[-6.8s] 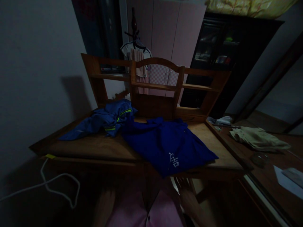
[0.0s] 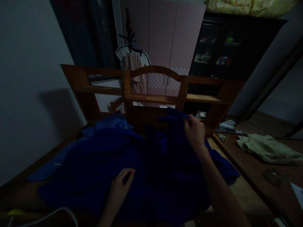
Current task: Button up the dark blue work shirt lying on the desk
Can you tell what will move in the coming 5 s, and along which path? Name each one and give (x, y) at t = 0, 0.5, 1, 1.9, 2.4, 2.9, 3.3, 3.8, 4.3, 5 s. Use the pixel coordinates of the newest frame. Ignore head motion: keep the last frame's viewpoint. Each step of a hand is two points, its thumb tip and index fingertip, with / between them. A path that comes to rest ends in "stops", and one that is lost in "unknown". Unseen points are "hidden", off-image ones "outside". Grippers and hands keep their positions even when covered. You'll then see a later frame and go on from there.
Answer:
dark blue work shirt with reflective stripes: (142, 173) (148, 178) (144, 171) (149, 169) (148, 167) (146, 170) stops
left hand: (134, 173)/(136, 173) (160, 168)/(164, 166) (178, 177)/(180, 160) (182, 160)/(181, 160) (181, 156)/(182, 158) (181, 165)/(182, 161) stops

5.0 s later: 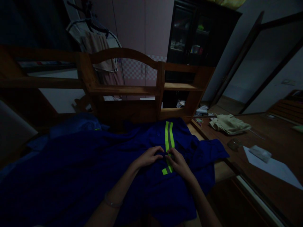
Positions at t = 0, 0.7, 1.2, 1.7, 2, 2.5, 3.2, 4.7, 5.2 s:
left hand: (163, 157)/(165, 154) (164, 155)/(165, 152) (165, 154)/(165, 152) (165, 155)/(166, 152) (165, 154)/(166, 152) (164, 153)/(166, 152) (165, 153)/(165, 152) (143, 154)/(141, 149) (140, 157)/(140, 154)
right hand: (167, 156)/(167, 154) (169, 155)/(167, 152) (168, 155)/(167, 152) (169, 155)/(167, 153) (169, 155)/(167, 153) (168, 156)/(167, 153) (168, 155)/(167, 154) (167, 153)/(167, 151) (143, 155)/(140, 150)

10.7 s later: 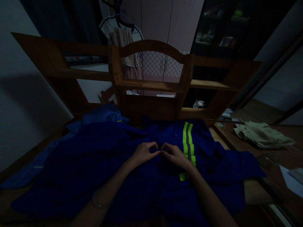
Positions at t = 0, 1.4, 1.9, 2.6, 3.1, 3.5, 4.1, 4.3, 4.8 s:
dark blue work shirt with reflective stripes: (147, 170) (161, 171) (160, 166) stops
left hand: (160, 152)/(159, 150) (149, 151)/(149, 148) (148, 146)/(146, 144) (149, 145)/(149, 146) (149, 147)/(148, 145) (150, 150)/(148, 147) (150, 148)/(149, 146) (150, 149)/(150, 147) (149, 146)/(149, 144)
right hand: (162, 151)/(161, 151) (160, 139)/(158, 134) (153, 148)/(152, 143) (155, 147)/(153, 144) (153, 147)/(152, 145) (152, 149)/(151, 146) stops

